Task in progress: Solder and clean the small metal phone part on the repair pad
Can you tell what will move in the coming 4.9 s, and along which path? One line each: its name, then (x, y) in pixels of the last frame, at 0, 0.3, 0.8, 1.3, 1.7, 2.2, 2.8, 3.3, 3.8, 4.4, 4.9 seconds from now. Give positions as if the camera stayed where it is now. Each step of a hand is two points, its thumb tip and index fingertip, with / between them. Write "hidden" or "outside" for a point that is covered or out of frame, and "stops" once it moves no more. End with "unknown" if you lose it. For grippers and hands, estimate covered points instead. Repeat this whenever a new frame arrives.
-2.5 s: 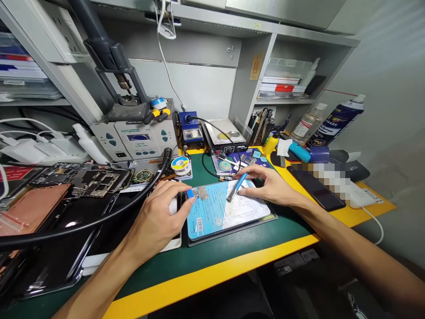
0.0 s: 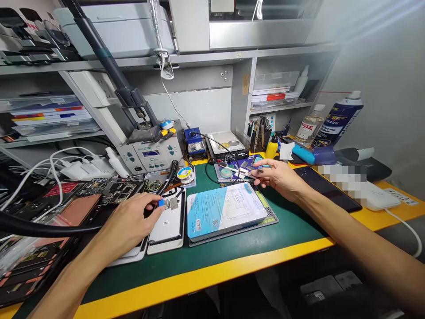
blue double-ended cleaning brush: (262, 167) (262, 168) (264, 166) (264, 165) (264, 165) (271, 160) (273, 158) (275, 156) (275, 156) (275, 157) (272, 159)
flat blue and white box: (225, 210) (225, 210) (231, 208) (225, 218) (229, 226) (228, 207) (229, 210) (230, 209) (230, 208) (227, 209) (225, 209)
left hand: (166, 204)/(164, 202) (166, 207)/(163, 199) (219, 231)/(223, 191) (243, 210)/(213, 190) (221, 227)/(249, 224) (254, 232)/(234, 196) (197, 202)/(193, 181) (215, 234)/(212, 195) (211, 237)/(214, 191) (199, 238)/(211, 216) (199, 234)/(206, 201)
right hand: (251, 173)/(255, 166) (251, 174)/(255, 166) (253, 172)/(257, 164) (255, 169)/(258, 163) (257, 162)/(255, 162) (267, 155)/(265, 154) (270, 156)/(272, 153) (270, 155)/(270, 154) (267, 160)/(275, 153) (266, 161)/(273, 153) (264, 162)/(269, 155)

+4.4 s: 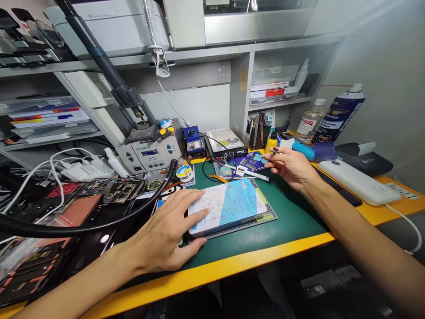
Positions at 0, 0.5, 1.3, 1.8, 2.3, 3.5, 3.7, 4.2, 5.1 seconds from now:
small phone circuit board with blue tab: (168, 204) (168, 204) (168, 204) (168, 204) (168, 204) (212, 197) (208, 197) (208, 194) (223, 192)
blue double-ended cleaning brush: (273, 153) (270, 156) (268, 158) (267, 159) (262, 164) (246, 174) (224, 183) (237, 152) (242, 158)
left hand: (198, 236)/(209, 214) (197, 232)/(204, 200) (195, 236)/(197, 194) (193, 232)/(194, 192) (149, 199)/(146, 203) (208, 199)/(208, 197) (201, 199)/(202, 196) (201, 199)/(202, 192) (223, 189)/(220, 192)
right hand: (264, 158)/(271, 149) (262, 159)/(267, 152) (261, 161)/(265, 153) (259, 163)/(263, 155) (254, 169)/(256, 162) (240, 179)/(241, 172) (229, 189)/(223, 183) (226, 149)/(228, 165) (235, 151)/(236, 165)

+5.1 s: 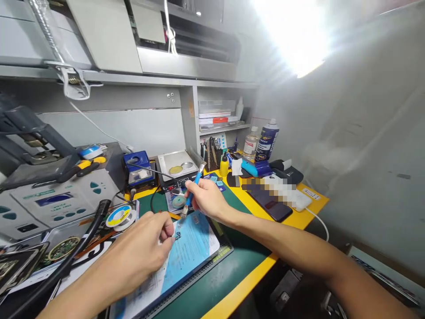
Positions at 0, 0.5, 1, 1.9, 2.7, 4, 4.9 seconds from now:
small phone circuit board with blue tab: (174, 235) (161, 236) (159, 256) (156, 252) (157, 256) (159, 258) (160, 259)
blue double-ended cleaning brush: (194, 189) (194, 190) (188, 198) (186, 202) stops
left hand: (172, 233)/(169, 238) (169, 228)/(163, 229) (157, 251)/(160, 256) (157, 252)/(162, 251) (150, 266)/(154, 262) (150, 267)/(161, 259) (153, 267)/(159, 264)
right hand: (185, 182)/(187, 198) (186, 183)/(187, 198) (177, 193)/(182, 208) (177, 204)/(181, 211) (181, 199)/(182, 208) stops

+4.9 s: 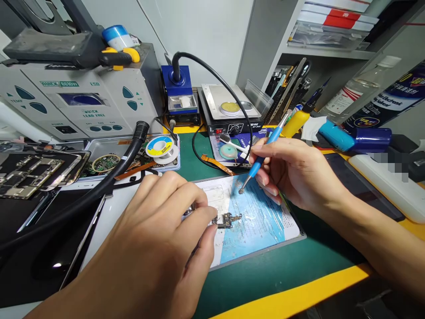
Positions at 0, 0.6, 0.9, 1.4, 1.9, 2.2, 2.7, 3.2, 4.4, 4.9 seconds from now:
left hand: (208, 227)/(215, 225) (212, 228)/(222, 224) (212, 225)/(221, 223) (213, 225)/(222, 224) (211, 226)/(217, 230) (210, 228)/(217, 230) (211, 225)/(224, 223) (212, 224)/(224, 224) (215, 221)/(222, 221) (216, 223)/(220, 224)

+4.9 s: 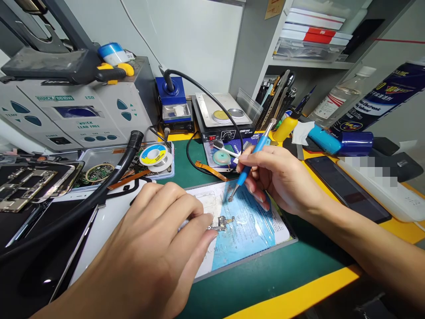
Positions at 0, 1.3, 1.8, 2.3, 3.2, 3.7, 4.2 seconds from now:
small phone circuit board with blue tab: (215, 224) (214, 225) (212, 227) (213, 230) (209, 234) (208, 231) (208, 229)
blue double-ended cleaning brush: (252, 159) (252, 160) (251, 161) (252, 162) (250, 161) (252, 164) (253, 168)
left hand: (207, 230)/(211, 230) (207, 231)/(211, 233) (205, 229)/(216, 229) (203, 233)/(213, 241) (203, 239)/(213, 241) (201, 236)/(208, 238) (200, 233)/(209, 232)
right hand: (239, 158)/(240, 171) (239, 160)/(241, 171) (238, 160)/(239, 170) (238, 159)/(240, 171) (236, 161)/(239, 172) (241, 172)/(237, 179) (241, 186)/(238, 190)

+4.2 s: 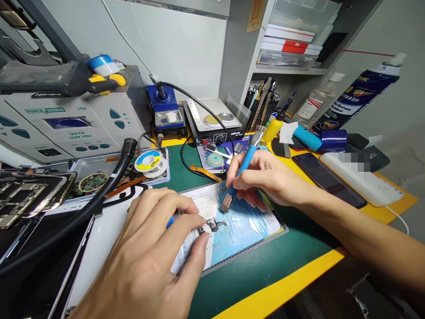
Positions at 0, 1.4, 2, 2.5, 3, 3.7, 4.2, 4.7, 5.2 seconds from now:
small phone circuit board with blue tab: (205, 227) (207, 225) (206, 224) (207, 224) (203, 216) (199, 211) (200, 212) (201, 211) (204, 211)
blue double-ended cleaning brush: (243, 168) (243, 172) (246, 176) (245, 170) (244, 170) (241, 167) stops
left hand: (198, 232)/(207, 230) (197, 234)/(205, 236) (197, 230)/(203, 235) (200, 231)/(206, 231) (196, 228)/(209, 226) (196, 213)/(199, 218) (197, 209)/(196, 220) (199, 208)/(196, 219) (197, 217)/(201, 220)
right hand: (233, 185)/(231, 189) (233, 192)/(229, 196) (234, 198)/(232, 201) (235, 191)/(235, 194) (236, 188)/(234, 194) (226, 183)/(222, 189) (221, 183)/(224, 193) (226, 191)/(220, 191) (228, 193)/(220, 190)

